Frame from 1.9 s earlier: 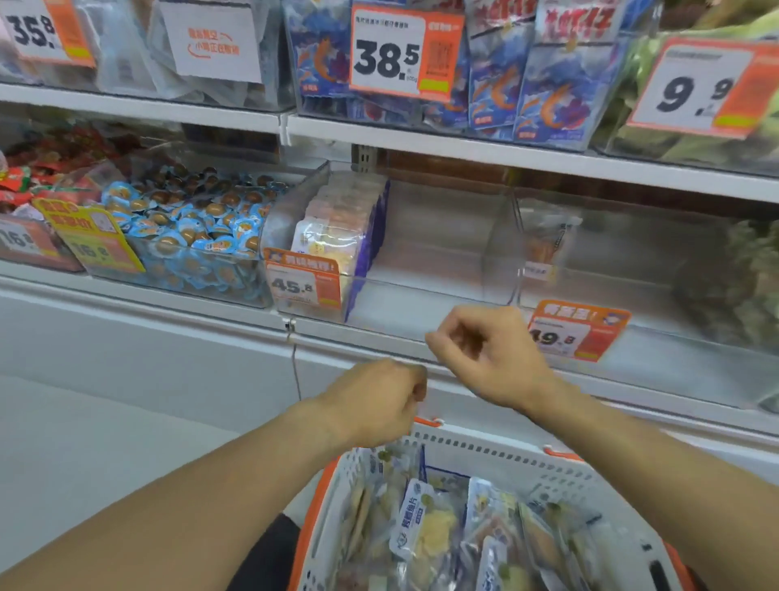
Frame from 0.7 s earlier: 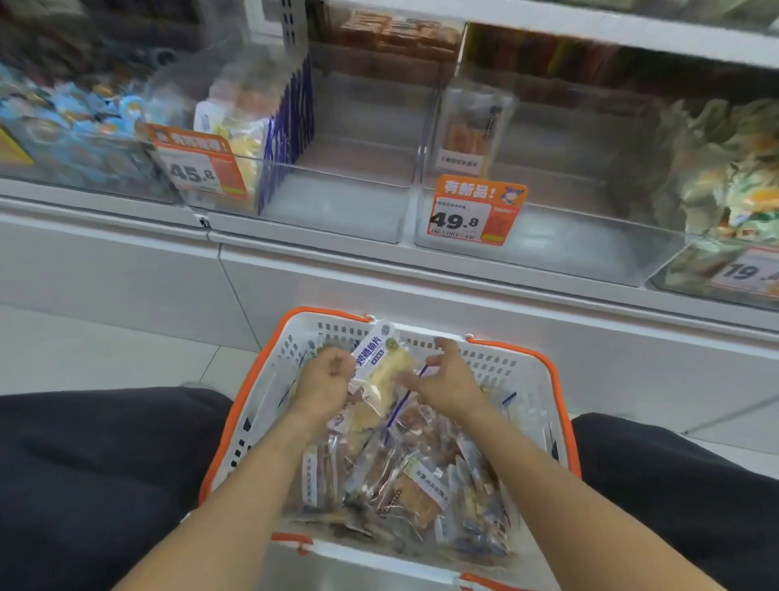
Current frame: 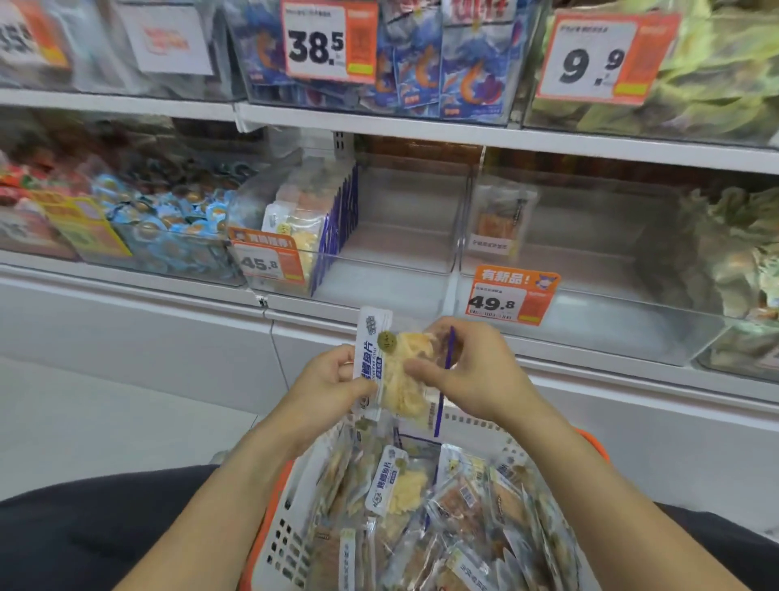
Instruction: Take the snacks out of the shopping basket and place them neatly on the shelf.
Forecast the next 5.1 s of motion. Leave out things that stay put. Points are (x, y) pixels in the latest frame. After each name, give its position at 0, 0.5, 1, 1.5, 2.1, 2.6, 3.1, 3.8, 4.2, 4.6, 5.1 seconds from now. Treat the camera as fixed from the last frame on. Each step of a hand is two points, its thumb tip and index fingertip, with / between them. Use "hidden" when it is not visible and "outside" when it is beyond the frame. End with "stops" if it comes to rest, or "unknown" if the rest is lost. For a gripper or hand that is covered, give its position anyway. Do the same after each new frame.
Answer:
yellow fish slice packet with blue edge: (403, 372) (323, 193) (284, 225) (288, 232) stops
clear packet of brown snack: hidden hidden hidden hidden (462, 589) (460, 551) (478, 417) (566, 227) (497, 225) (492, 223) (497, 229)
left hand: (374, 384)/(382, 364) (264, 284)/(268, 226) (263, 274)/(263, 227) (268, 255)/(269, 219) outside/(439, 536) (447, 561)/(448, 547) (463, 445)/(451, 421) (500, 286)/(449, 220) (493, 294)/(448, 233) (491, 295)/(448, 233) (449, 497)/(446, 499)
right hand: (406, 362)/(425, 357) (340, 198)/(341, 189) (289, 239)/(325, 239) (327, 217)/(341, 223) outside/(458, 534) (444, 563)/(470, 516) (489, 451)/(497, 431) (569, 244)/(587, 250) (494, 236)/(517, 234) (493, 234)/(515, 245) (523, 411)/(523, 419)

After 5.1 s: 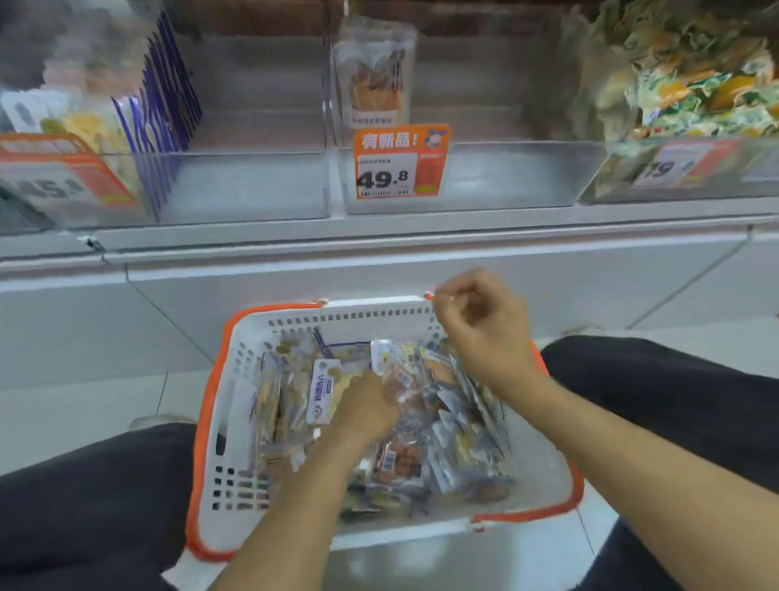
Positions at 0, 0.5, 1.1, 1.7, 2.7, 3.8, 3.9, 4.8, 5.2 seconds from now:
clear packet of brown snack: (399, 461) (396, 454) (398, 352) (519, 136) (380, 73) (380, 87) stops
clear packet of brown snack: (405, 384) (405, 384) (405, 384) (405, 384) (405, 384) (405, 384) (405, 384) (372, 396) (375, 335)
left hand: (389, 393)/(387, 395) (386, 456)/(394, 467) (384, 346)/(370, 344) (368, 191)/(335, 130) (347, 185)/(312, 115) (365, 406)/(356, 396) (378, 451)/(363, 429) (369, 389)/(349, 380) (363, 359)/(357, 346)
right hand: (440, 293)/(441, 301) (393, 505)/(387, 430) (410, 379)/(415, 331) (505, 184)/(521, 192) (395, 107)/(410, 116) (427, 325)/(424, 324) (415, 433)/(409, 403) (387, 401)/(379, 406) (431, 309)/(417, 298)

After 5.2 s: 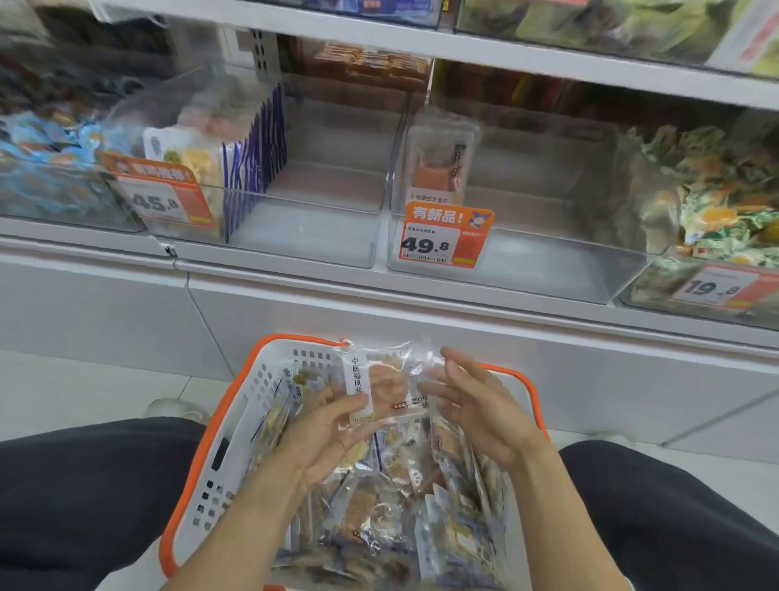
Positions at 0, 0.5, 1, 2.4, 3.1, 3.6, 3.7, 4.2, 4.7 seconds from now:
clear packet of brown snack: (387, 381) (418, 342) (517, 165) (439, 164) stops
yellow fish slice packet with blue edge: hidden hidden hidden hidden (422, 476) (406, 419) (388, 411) (267, 128) (201, 160)
left hand: (370, 402)/(367, 388) (405, 376)/(395, 345) (416, 223)/(383, 152) (420, 462)/(420, 440) (443, 513)/(434, 491) (386, 411)/(393, 411) (369, 401)/(377, 402) (193, 199)/(146, 142) (177, 215)/(132, 146)
right hand: (445, 369)/(434, 356) (424, 359)/(423, 336) (518, 176)/(523, 154) (454, 442)/(453, 429) (435, 472)/(435, 497) (420, 405)/(431, 403) (401, 404)/(420, 394) (281, 135)/(283, 126) (197, 171)/(218, 178)

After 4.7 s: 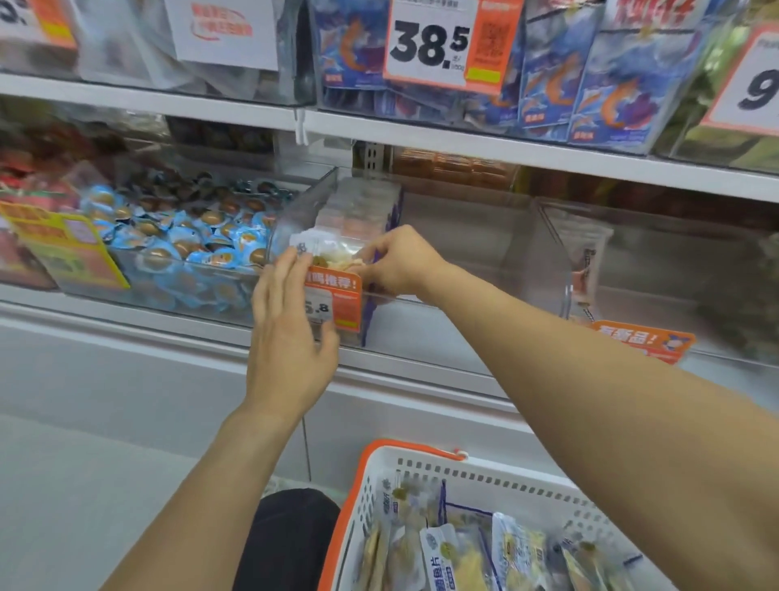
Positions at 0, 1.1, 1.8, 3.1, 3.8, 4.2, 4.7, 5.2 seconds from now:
yellow fish slice packet with blue edge: (331, 258) (332, 283) (332, 283) (332, 283) hidden hidden hidden hidden
yellow fish slice packet with blue edge: hidden outside outside (422, 235) (332, 254) (327, 272) stops
left hand: (328, 323)/(301, 256) outside outside (341, 303)/(321, 252) (316, 315)/(308, 266) (390, 373)/(399, 364) outside outside
right hand: (347, 276)/(362, 282) outside outside (454, 261)/(467, 259) (337, 273)/(367, 245) (474, 299)/(480, 346) outside outside

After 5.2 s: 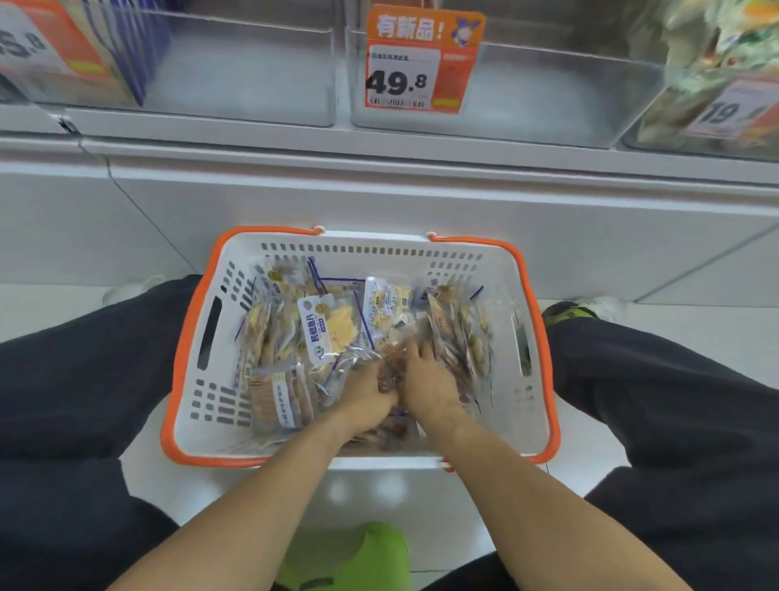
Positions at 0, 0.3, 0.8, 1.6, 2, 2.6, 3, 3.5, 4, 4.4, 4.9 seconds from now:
clear packet of brown snack: (399, 356) (391, 357) (382, 293) (436, 211) outside outside (401, 15) outside outside stops
left hand: (397, 394)/(405, 366) (390, 369)/(395, 355) (371, 302)/(351, 288) (406, 239)/(384, 198) (360, 48)/outside (384, 81)/outside (383, 72)/outside (383, 78)/outside (384, 73)/outside stops
right hand: (418, 376)/(413, 336) (397, 367)/(392, 347) (404, 290)/(400, 290) (457, 245)/(453, 230) outside (435, 14)/(441, 16) (434, 50)/(435, 65) (416, 9)/outside (400, 31)/outside (393, 47)/(425, 31) (397, 59)/(425, 35)

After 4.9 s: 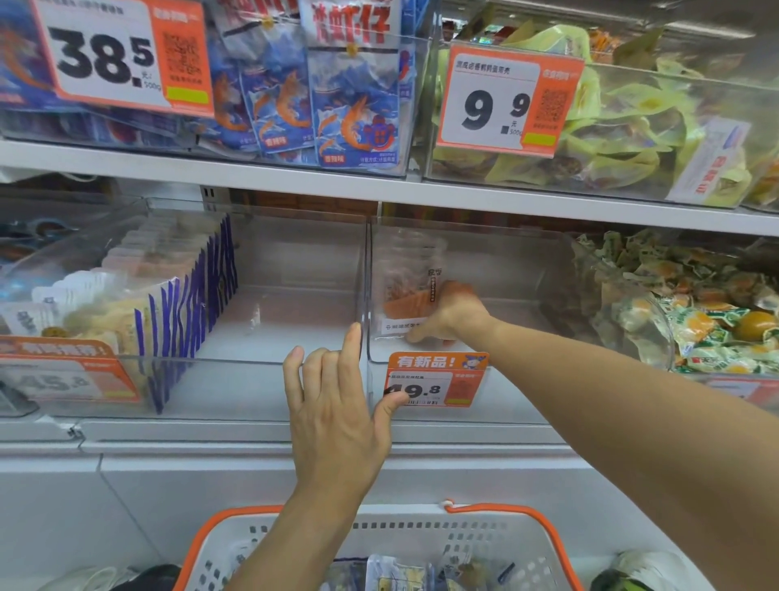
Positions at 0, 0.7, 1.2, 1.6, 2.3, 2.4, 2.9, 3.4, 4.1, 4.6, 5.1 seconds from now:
clear packet of brown snack: hidden outside outside outside outside outside (500, 542) (445, 313) (410, 313) stops
left hand: (395, 381)/(342, 330) (366, 410)/(348, 360) outside outside outside outside/(377, 585) (373, 471)/(370, 454) (421, 403)/(350, 312) (394, 387)/(355, 307) outside outside
right hand: (402, 341)/(424, 320) (528, 279)/(524, 286) outside outside outside/(435, 586) outside/(444, 579) (493, 554)/(509, 560) (450, 326)/(464, 323) (446, 337)/(466, 326) outside outside

